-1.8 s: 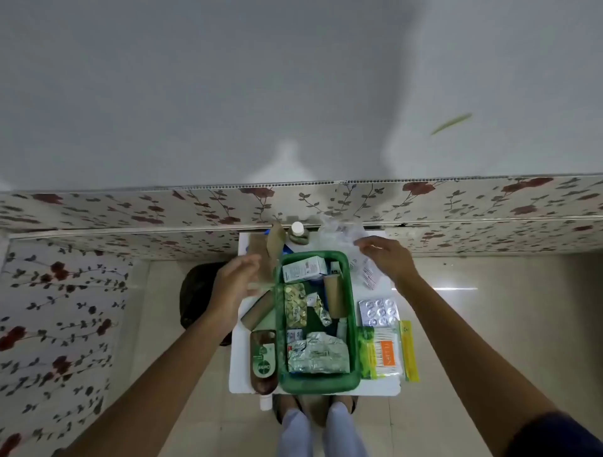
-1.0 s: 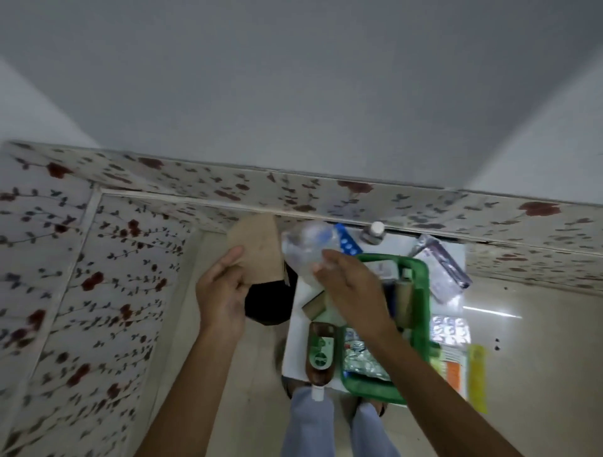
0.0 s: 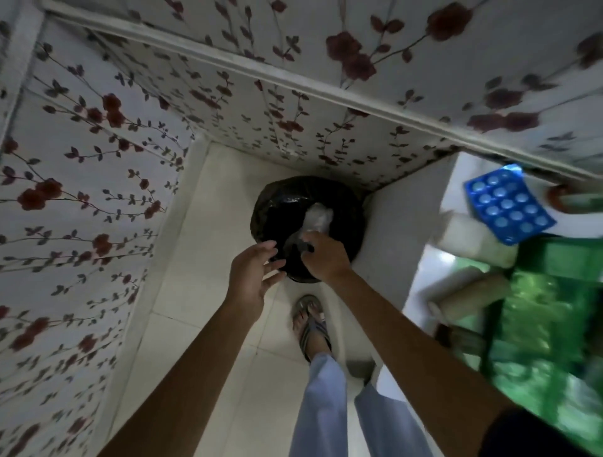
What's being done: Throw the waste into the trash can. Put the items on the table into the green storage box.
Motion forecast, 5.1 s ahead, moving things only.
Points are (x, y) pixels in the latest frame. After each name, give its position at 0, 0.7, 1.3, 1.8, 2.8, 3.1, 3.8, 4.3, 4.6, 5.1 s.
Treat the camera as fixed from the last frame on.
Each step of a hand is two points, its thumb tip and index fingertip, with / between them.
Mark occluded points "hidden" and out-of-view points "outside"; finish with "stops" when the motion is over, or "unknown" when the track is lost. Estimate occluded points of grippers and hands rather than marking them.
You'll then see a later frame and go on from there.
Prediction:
crumpled clear plastic wrapper: (315, 222) (428, 273) hidden hidden hidden hidden hidden hidden hidden hidden
large brown Dettol bottle: (462, 341) (462, 341) (461, 376) (484, 382) (597, 382) outside outside stops
brown bandage roll: (469, 297) (469, 297) (469, 297) (469, 297) (469, 297) (469, 297) (490, 299) (463, 282) (551, 312) outside
left hand: (272, 248)/(278, 243) (481, 351)/(463, 320) (477, 409)/(465, 398) (508, 407)/(497, 383) outside outside (502, 330)/(505, 283) (483, 304)/(472, 280) outside/(600, 282) outside
right hand: (307, 251)/(304, 238) outside outside outside outside outside outside outside outside outside

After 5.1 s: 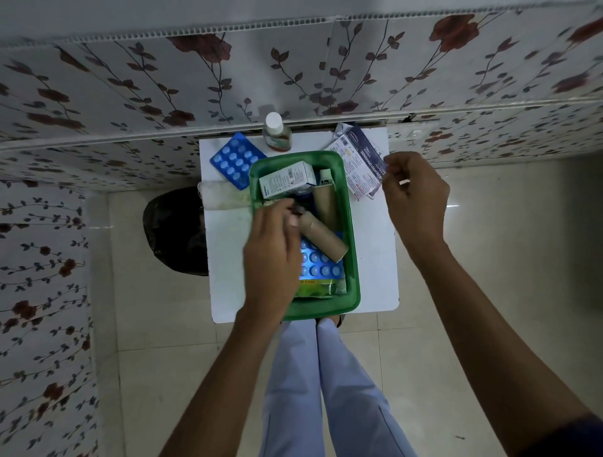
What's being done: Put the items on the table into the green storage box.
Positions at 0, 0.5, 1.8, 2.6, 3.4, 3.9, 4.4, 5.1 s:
brown bandage roll: (322, 236) (321, 234) (318, 223) (311, 231) stops
white and navy plaster packet: (359, 161) (361, 166) (286, 241) (292, 237) stops
white gauze roll: (224, 195) (239, 200) (205, 226) (266, 244) (271, 248) stops
small silver blister pack: (343, 130) (343, 130) (343, 130) (343, 130) (354, 172) (322, 260) (327, 269) (334, 284)
blue blister pack: (237, 160) (237, 160) (237, 160) (237, 160) (235, 162) (235, 159) (232, 170) (261, 182)
left hand: (288, 215)/(287, 200) (244, 213)/(226, 180) (210, 223)/(202, 216) (275, 232)/(259, 219) (248, 190)/(220, 168) (247, 180)/(208, 160) (232, 188)/(226, 185) (235, 162)/(237, 145)
right hand: (389, 170)/(388, 157) (361, 176)/(383, 157) (313, 264)/(314, 227) (372, 181)/(363, 176) (348, 183)/(362, 160) (331, 259)/(317, 241) (347, 283)/(334, 280) (354, 199)/(344, 192)

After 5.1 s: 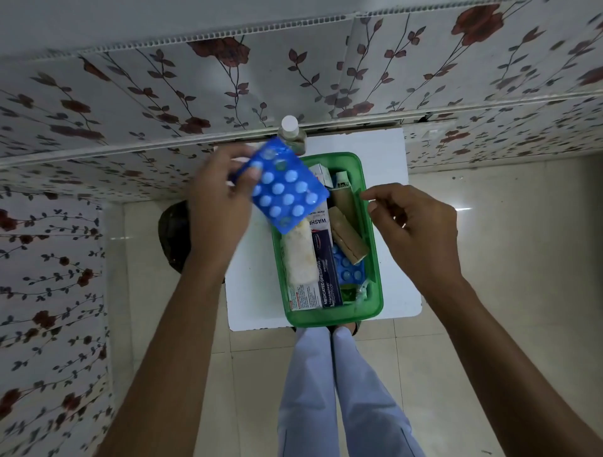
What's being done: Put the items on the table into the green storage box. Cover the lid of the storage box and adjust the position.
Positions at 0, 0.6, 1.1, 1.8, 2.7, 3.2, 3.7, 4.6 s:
blue blister pack: (281, 185) (312, 191) (309, 195) (309, 195) (309, 195) (309, 195) (309, 195) hidden
small clear bottle with white cap: (292, 136) (292, 136) (289, 132) (348, 245) (342, 287) (328, 277) stops
green storage box: (326, 239) (326, 239) (326, 239) (326, 239) (326, 239) (323, 239) (289, 231) (308, 225)
left hand: (254, 165)/(255, 148) (256, 161)/(262, 145) (304, 131)/(288, 121) (350, 237)/(327, 215) (278, 239)/(265, 213) (291, 256)/(282, 220) (251, 267)/(252, 223) (266, 236)/(259, 204)
right hand: (376, 200)/(365, 193) (333, 235)/(323, 207) (376, 187)/(357, 183) (388, 202)/(379, 180) (353, 291)/(332, 252) (389, 218)/(389, 200) (358, 228)/(355, 208) (318, 206)/(331, 176)

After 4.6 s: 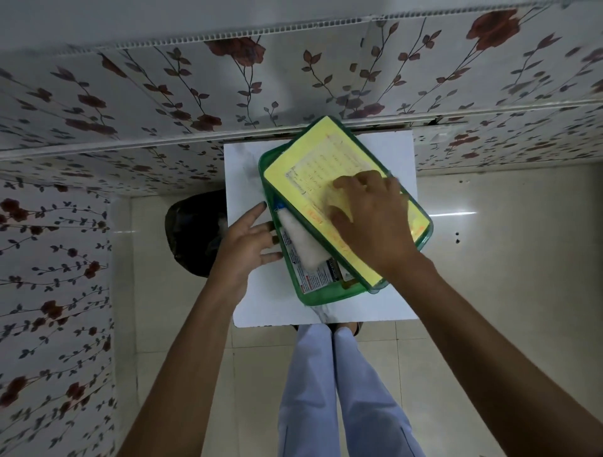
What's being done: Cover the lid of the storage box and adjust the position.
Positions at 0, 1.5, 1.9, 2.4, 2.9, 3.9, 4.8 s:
green storage box: (316, 224) (321, 228) (335, 226) (334, 228) (334, 229) (341, 228) (341, 237)
green lid with yellow label: (347, 202) (322, 218) (335, 222) (335, 223) (334, 224) (340, 221) (339, 226)
left hand: (273, 234)/(268, 202) (297, 215)/(290, 200) (293, 172)/(288, 156) (300, 175)/(295, 168) (309, 224)/(296, 203) (319, 279)/(298, 233) (316, 280)/(294, 250)
right hand: (326, 206)/(340, 177) (343, 222)/(377, 186) (362, 153)/(376, 151) (351, 159)/(358, 150) (360, 232)/(367, 195) (370, 283)/(380, 242) (373, 274)/(385, 238)

